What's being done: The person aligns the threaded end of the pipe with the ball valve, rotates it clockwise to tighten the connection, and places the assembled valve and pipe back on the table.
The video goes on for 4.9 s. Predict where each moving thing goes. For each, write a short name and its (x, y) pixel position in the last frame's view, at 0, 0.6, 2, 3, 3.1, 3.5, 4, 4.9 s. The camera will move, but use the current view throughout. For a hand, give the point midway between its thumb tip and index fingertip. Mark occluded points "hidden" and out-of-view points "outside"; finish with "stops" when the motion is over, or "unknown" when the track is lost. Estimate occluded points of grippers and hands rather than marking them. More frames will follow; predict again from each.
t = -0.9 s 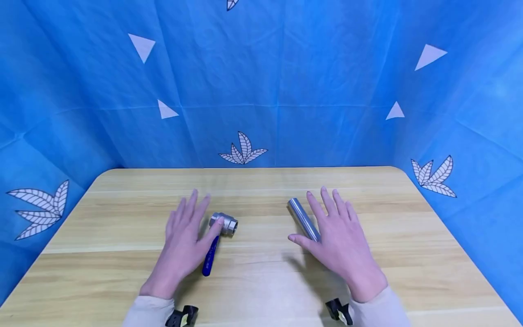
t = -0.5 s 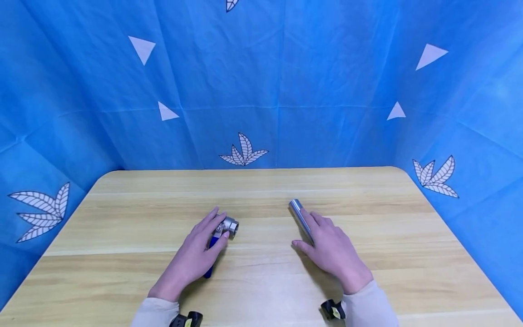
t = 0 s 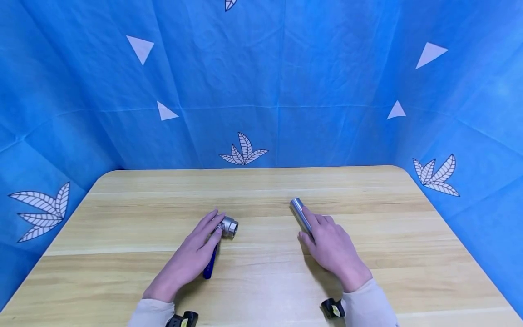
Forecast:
left hand: (219, 221) (213, 231) (215, 232) (216, 232) (215, 233) (215, 231) (216, 227) (215, 226)
right hand: (299, 220) (304, 219) (305, 220) (311, 224) stops

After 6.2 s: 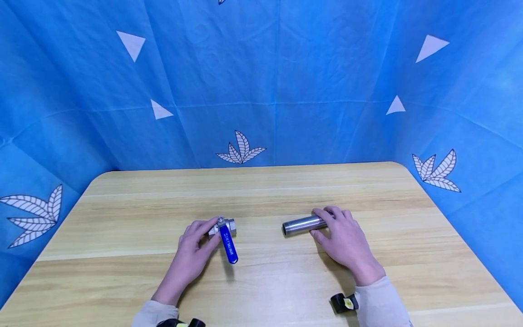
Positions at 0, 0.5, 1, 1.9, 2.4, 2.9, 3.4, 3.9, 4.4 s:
metal ball valve with blue handle: (223, 231) (223, 233) (221, 233) (219, 233) (224, 235) (225, 236) (228, 235) (238, 236) (240, 235)
threaded steel pipe: (310, 223) (309, 223) (304, 224) (295, 220) (279, 226) (273, 228) (275, 228) (286, 229) (287, 228)
left hand: (215, 226) (218, 231) (213, 232) (212, 233) (217, 234) (218, 235) (222, 235) (233, 235) (234, 233)
right hand: (311, 222) (311, 222) (311, 226) (304, 221) (290, 225) (285, 226) (287, 226) (298, 227) (297, 227)

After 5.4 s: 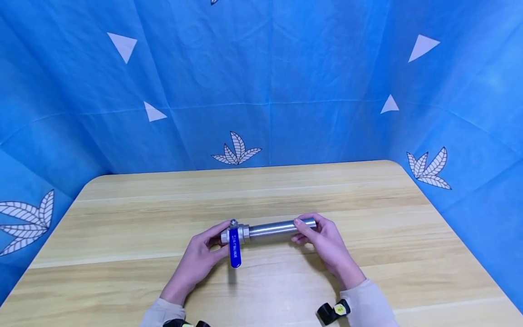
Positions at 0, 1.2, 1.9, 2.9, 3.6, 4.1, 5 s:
right hand: (292, 223) (292, 223) (295, 212) (295, 215) (294, 218) (292, 219) (292, 221)

